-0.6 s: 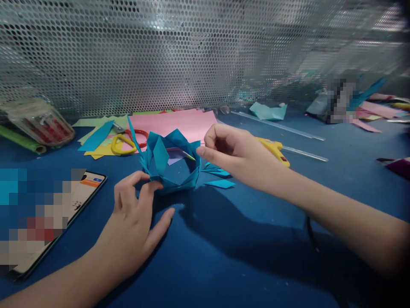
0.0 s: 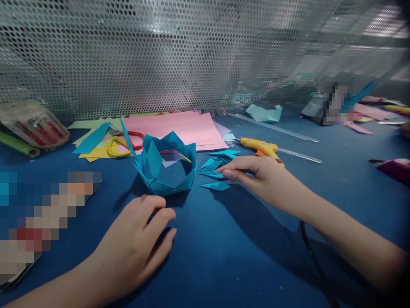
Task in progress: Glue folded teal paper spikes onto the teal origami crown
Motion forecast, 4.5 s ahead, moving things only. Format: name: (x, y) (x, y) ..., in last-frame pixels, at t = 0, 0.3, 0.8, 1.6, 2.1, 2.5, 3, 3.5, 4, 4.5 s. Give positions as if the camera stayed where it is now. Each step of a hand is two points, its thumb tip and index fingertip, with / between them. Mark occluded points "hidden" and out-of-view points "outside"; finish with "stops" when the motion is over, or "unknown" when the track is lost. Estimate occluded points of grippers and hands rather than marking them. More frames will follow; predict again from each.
folded teal paper spike: (216, 186) (213, 185) (205, 199) (180, 218) (177, 218) (172, 221) (178, 213) (174, 211) (170, 209) (167, 209)
yellow hot glue gun: (264, 148) (264, 148) (264, 148) (264, 150) (279, 131) (291, 115) (279, 119) (253, 160) (232, 184) (223, 192)
left hand: (166, 223)/(176, 220) (167, 222)/(179, 223) (170, 233)/(187, 233) (175, 222)/(179, 210) (171, 217)/(177, 217) (172, 208)/(174, 219) (171, 218)/(164, 216) (174, 212)/(165, 204) (173, 211)/(163, 200) (173, 212)/(164, 200)
right hand: (222, 173)/(219, 180) (217, 185)/(218, 188) (215, 198)/(209, 202) (264, 161)/(284, 173) unknown

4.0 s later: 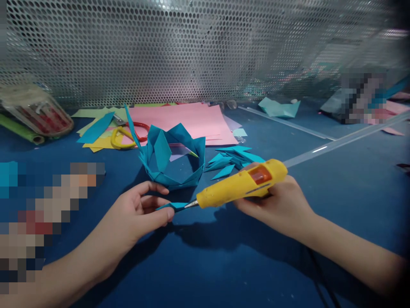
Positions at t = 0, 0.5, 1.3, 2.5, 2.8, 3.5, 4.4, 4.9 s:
yellow hot glue gun: (247, 183) (236, 192) (237, 190) (240, 188) (239, 188) (239, 189) (241, 192) (241, 200)
left hand: (178, 208)/(167, 195) (179, 209)/(169, 196) (176, 203)/(172, 196) (175, 205)/(176, 193) (179, 208)/(177, 197) stops
right hand: (238, 191)/(238, 194) (234, 194)/(233, 197) (236, 192)/(237, 195) (235, 188)/(235, 190) (238, 188)/(234, 188) (238, 188)/(229, 185) (235, 188)/(231, 187) (232, 193)/(232, 190)

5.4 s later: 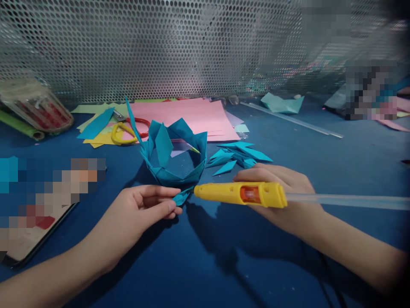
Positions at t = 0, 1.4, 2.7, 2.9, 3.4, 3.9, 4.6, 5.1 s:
folded teal paper spike: (181, 198) (183, 199) (186, 227) (186, 229) (186, 228) (185, 229) (192, 236) (192, 227)
yellow hot glue gun: (243, 193) (289, 141) (297, 149) stops
left hand: (177, 203)/(180, 193) (180, 204)/(173, 200) (195, 237)/(193, 225) (192, 237)/(192, 231) (192, 243)/(194, 225) (196, 239)/(193, 225) (185, 237)/(191, 252) (188, 230)/(188, 245)
right hand: (235, 185)/(237, 184) (278, 140)/(302, 157) (201, 232)/(195, 233) (200, 233)/(195, 234) (201, 232)/(194, 235) (204, 238)/(195, 236) (198, 236)/(198, 239) (199, 227)/(200, 231)

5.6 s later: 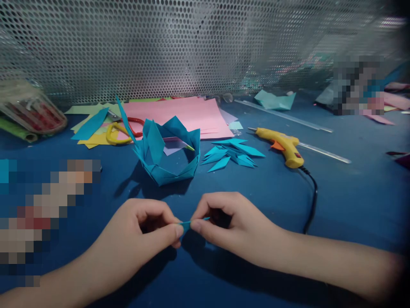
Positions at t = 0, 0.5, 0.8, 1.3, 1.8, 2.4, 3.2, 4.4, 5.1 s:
folded teal paper spike: (185, 226) (183, 212) (180, 208) (173, 186) (178, 192) (179, 197) stops
yellow hot glue gun: (283, 143) (283, 143) (283, 143) (282, 143) (285, 125) (277, 137) (242, 168) (244, 169) (245, 168)
left hand: (181, 228)/(177, 248) (177, 214)/(171, 224) (183, 213)/(172, 226) (173, 187)/(175, 210) (170, 194)/(179, 194) (172, 196)/(179, 195) (179, 202)/(182, 196) (178, 201)/(181, 196) (174, 199)/(181, 195)
right hand: (187, 227)/(196, 233) (191, 210)/(196, 218) (192, 209)/(200, 218) (263, 136)/(287, 148) (281, 141)/(284, 143) (249, 157)/(260, 154) (236, 173)/(240, 171) (236, 170)/(242, 170) (238, 170)/(246, 169)

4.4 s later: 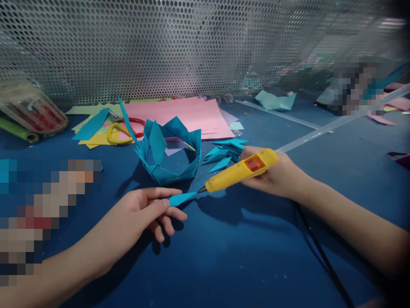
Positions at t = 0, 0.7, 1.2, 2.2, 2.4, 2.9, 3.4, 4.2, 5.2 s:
folded teal paper spike: (180, 198) (181, 198) (182, 197) (183, 204) (173, 201) (169, 193) (175, 159) (173, 161) (172, 163)
yellow hot glue gun: (245, 169) (246, 168) (284, 116) (291, 140) stops
left hand: (179, 201)/(182, 196) (175, 199)/(182, 196) (175, 196)/(181, 195) (168, 216)/(168, 228) (161, 219)/(165, 227) (136, 223)/(151, 225) (177, 216)/(185, 212) (177, 220)/(188, 206) (186, 232)/(191, 202)
right hand: (237, 171)/(243, 171) (240, 171)/(247, 170) (258, 134)/(269, 142) (204, 201)/(198, 196) (176, 222)/(172, 224) (176, 186)/(177, 190) (178, 161)/(186, 168) (180, 166)/(183, 173) (178, 170)/(181, 175)

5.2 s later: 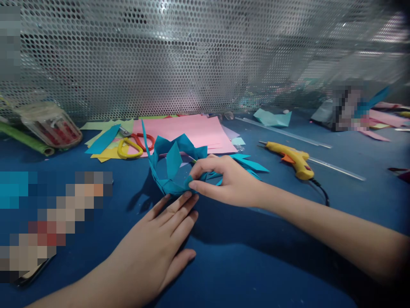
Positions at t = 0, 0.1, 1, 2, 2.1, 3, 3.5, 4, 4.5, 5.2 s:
folded teal paper spike: (184, 177) (182, 177) (185, 176) (184, 175) (183, 175) (183, 171) (183, 171) stops
right hand: (189, 183)/(192, 188) (190, 184)/(186, 183) (192, 181)/(197, 189) (196, 189)/(190, 190) (196, 189)/(190, 190) (199, 190)/(192, 188) (199, 198)/(188, 189) (196, 195)/(185, 190) (206, 190)/(186, 193) (209, 192)/(189, 195)

